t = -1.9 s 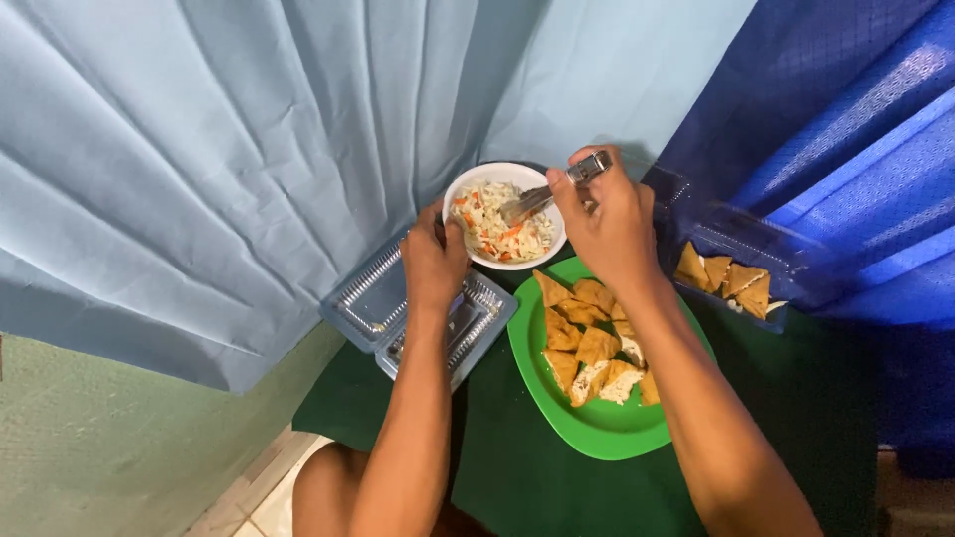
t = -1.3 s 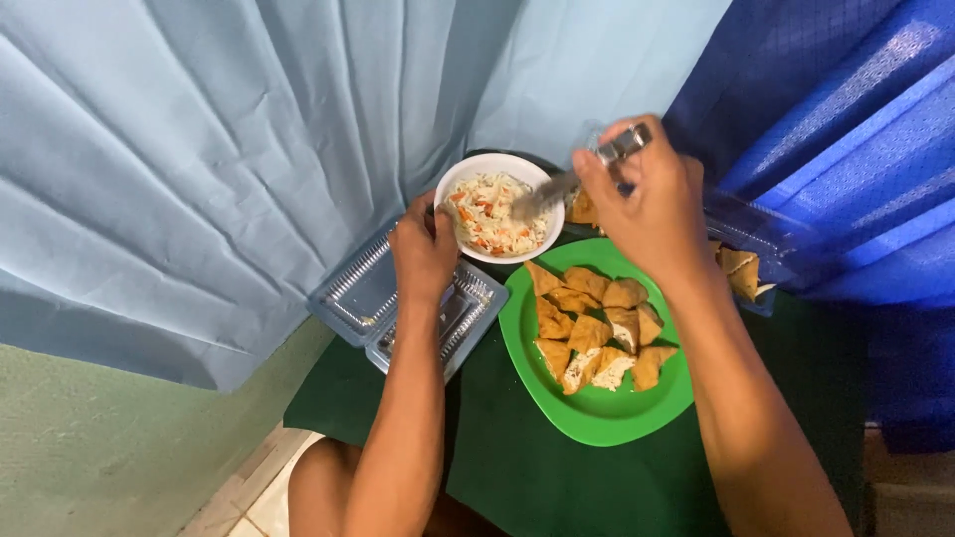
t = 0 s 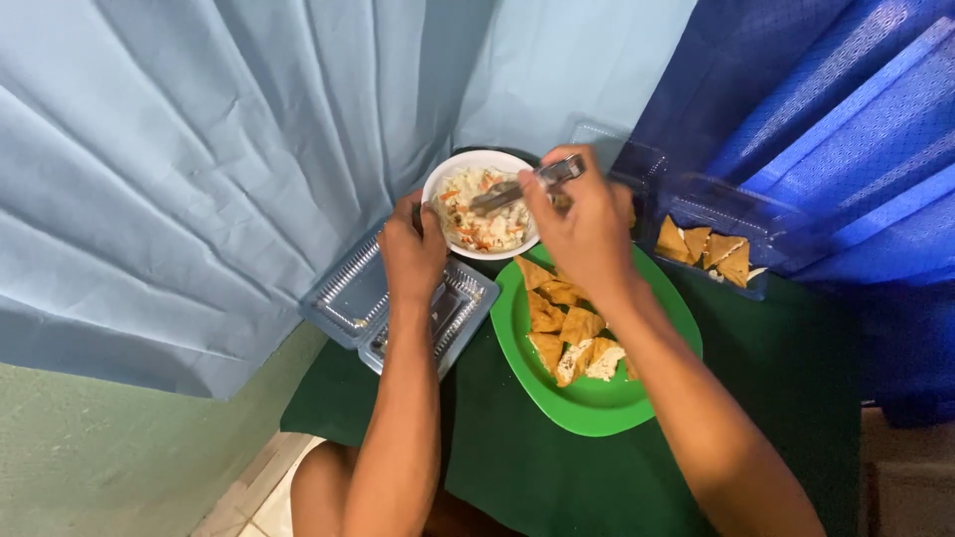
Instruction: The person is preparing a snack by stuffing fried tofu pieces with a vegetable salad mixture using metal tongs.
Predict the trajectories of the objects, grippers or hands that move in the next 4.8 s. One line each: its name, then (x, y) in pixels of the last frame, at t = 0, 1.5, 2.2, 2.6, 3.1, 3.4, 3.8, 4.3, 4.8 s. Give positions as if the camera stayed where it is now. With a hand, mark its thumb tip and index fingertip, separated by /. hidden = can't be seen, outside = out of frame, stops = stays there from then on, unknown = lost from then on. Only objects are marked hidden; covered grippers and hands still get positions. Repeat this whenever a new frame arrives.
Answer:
metal tongs: (527, 183) (538, 155) (542, 176) (557, 181) (548, 167) (511, 168) (564, 172) (530, 206) (527, 184)
right hand: (521, 178)/(544, 170) (531, 139)/(549, 132) (558, 155)/(563, 148) (586, 142)/(589, 152) (550, 149)/(561, 143) (512, 153)/(525, 144) (579, 137)/(596, 138) (550, 167)/(567, 153) (523, 175)/(541, 168)

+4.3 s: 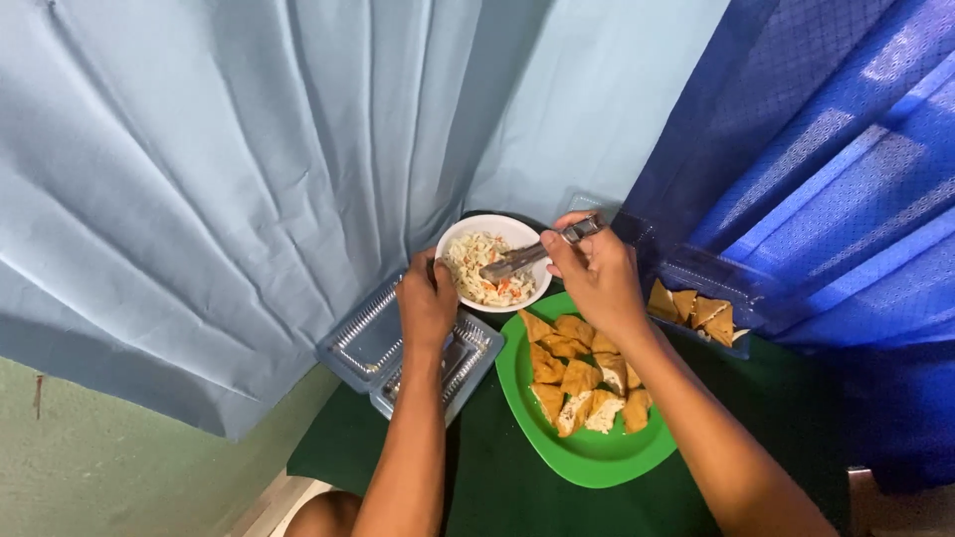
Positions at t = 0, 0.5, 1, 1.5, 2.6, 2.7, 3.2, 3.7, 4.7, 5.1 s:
metal tongs: (540, 249) (537, 230) (537, 220) (568, 215) (538, 254) (539, 245) (531, 234) (543, 240) (588, 232) (541, 255)
right hand: (559, 216)/(573, 205) (534, 222)/(550, 217) (558, 198)/(564, 196) (575, 192)/(587, 199) (541, 247)/(548, 235) (537, 243)/(546, 230) (536, 231)/(545, 224) (573, 218)/(575, 223) (592, 220)/(609, 214) (548, 248)/(557, 247)

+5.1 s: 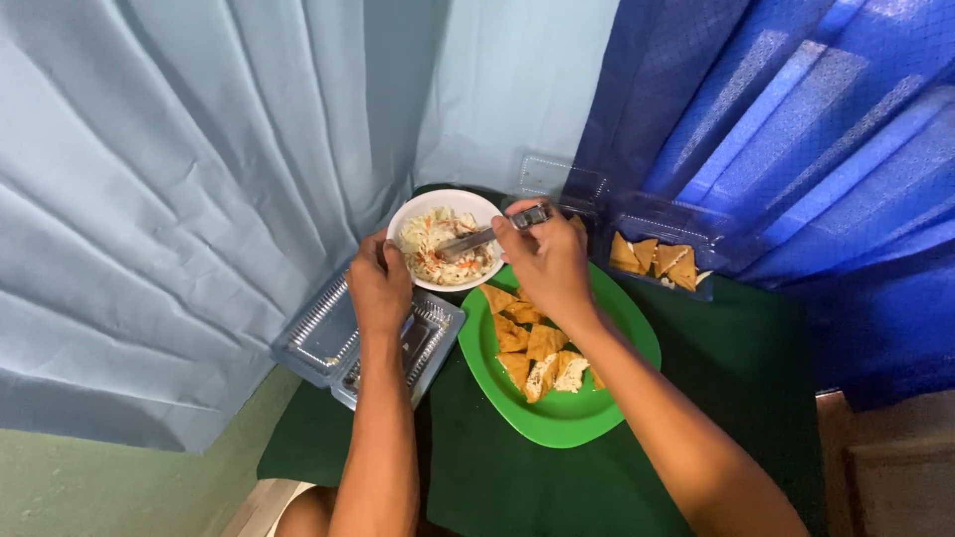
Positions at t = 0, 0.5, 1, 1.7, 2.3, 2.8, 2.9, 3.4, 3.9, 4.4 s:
metal tongs: (492, 233) (470, 212) (477, 235) (502, 214) (489, 201) (438, 193) (434, 195) (520, 164) (490, 200) (483, 226)
right hand: (498, 224)/(508, 222) (472, 214)/(477, 203) (480, 233)/(480, 215) (513, 211)/(525, 193) (487, 191)/(493, 180) (437, 187)/(438, 161) (432, 189)/(434, 172) (518, 150)/(531, 145) (492, 195)/(505, 179) (480, 232)/(484, 208)

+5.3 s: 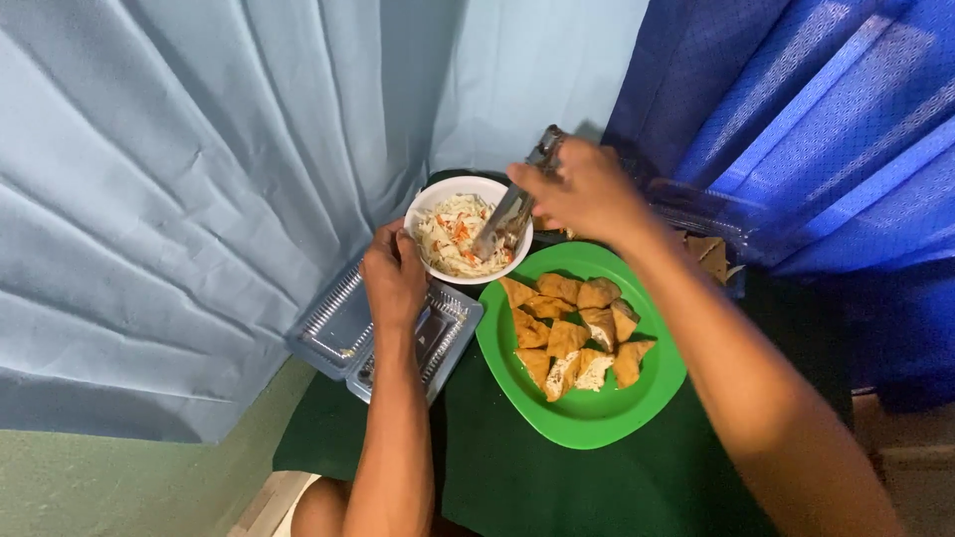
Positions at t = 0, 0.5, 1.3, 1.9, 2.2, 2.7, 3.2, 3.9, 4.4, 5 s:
metal tongs: (518, 194) (536, 189) (475, 230) (499, 206) (487, 219) (459, 251) (468, 257) (493, 226) (523, 211) (466, 219)
right hand: (523, 171)/(540, 170) (555, 159)/(558, 163) (485, 238)/(481, 220) (521, 190)/(520, 197) (495, 226)/(493, 198) (462, 268)/(466, 245) (470, 273)/(475, 249) (490, 233)/(498, 220) (547, 190)/(546, 200) (470, 214)/(482, 201)

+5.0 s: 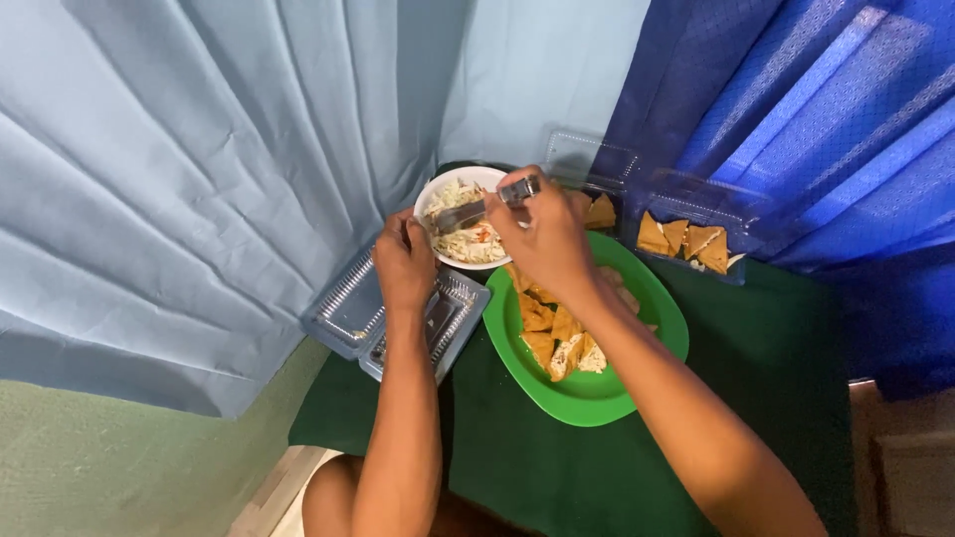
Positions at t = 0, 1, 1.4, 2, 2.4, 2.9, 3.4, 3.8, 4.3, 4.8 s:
metal tongs: (483, 206) (528, 189) (546, 192) (540, 226) (535, 223) (541, 233) stops
fried tofu piece with white cut face: (592, 355) (592, 355) (592, 355) (592, 355) (592, 355) (592, 355) (610, 333) (556, 320) (612, 336) (616, 374)
fried tofu wedge: (564, 357) (564, 357) (564, 357) (564, 357) (564, 357) (564, 357) (564, 357) (564, 357) (564, 357) (569, 321)
left hand: (411, 223)/(423, 211) (412, 224)/(424, 214) (411, 224)/(425, 215) (411, 221)/(409, 204) (409, 220)/(413, 205) (412, 219)/(407, 200) (506, 253)/(527, 229) (551, 329)/(541, 274) (559, 356)/(563, 334) (555, 352)/(552, 345)
right hand: (487, 201)/(499, 189) (527, 191)/(525, 182) (548, 194)/(551, 181) (541, 257)/(552, 215) (567, 251)/(579, 216) (612, 354)/(607, 333) (619, 324)/(618, 312) (566, 305)/(549, 291) (617, 327)/(613, 310) (602, 312)/(598, 303)

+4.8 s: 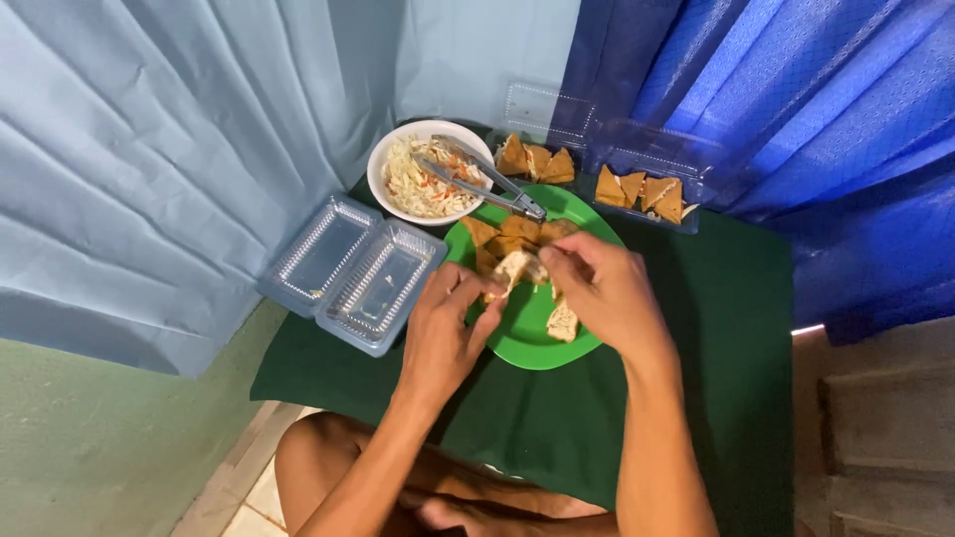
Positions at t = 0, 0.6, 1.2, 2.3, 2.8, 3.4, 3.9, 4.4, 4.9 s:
fried tofu wedge: (515, 270) (495, 272) (485, 256) (479, 249) (487, 256) (483, 255) (482, 264) (474, 263) (475, 259)
left hand: (504, 303)/(501, 296) (484, 281)/(480, 239) (483, 272)/(477, 241) (472, 254)/(471, 229) (489, 262)/(486, 242) (489, 264)/(482, 236) (483, 257)/(478, 239) (464, 267)/(469, 238) (490, 300)/(469, 214)
right hand: (552, 263)/(548, 255) (500, 273)/(483, 245) (486, 270)/(490, 239) (491, 269)/(493, 243) (492, 257)/(500, 230) (496, 255)/(495, 229) (493, 256)/(491, 226) (484, 258)/(480, 236) (480, 264)/(481, 238)

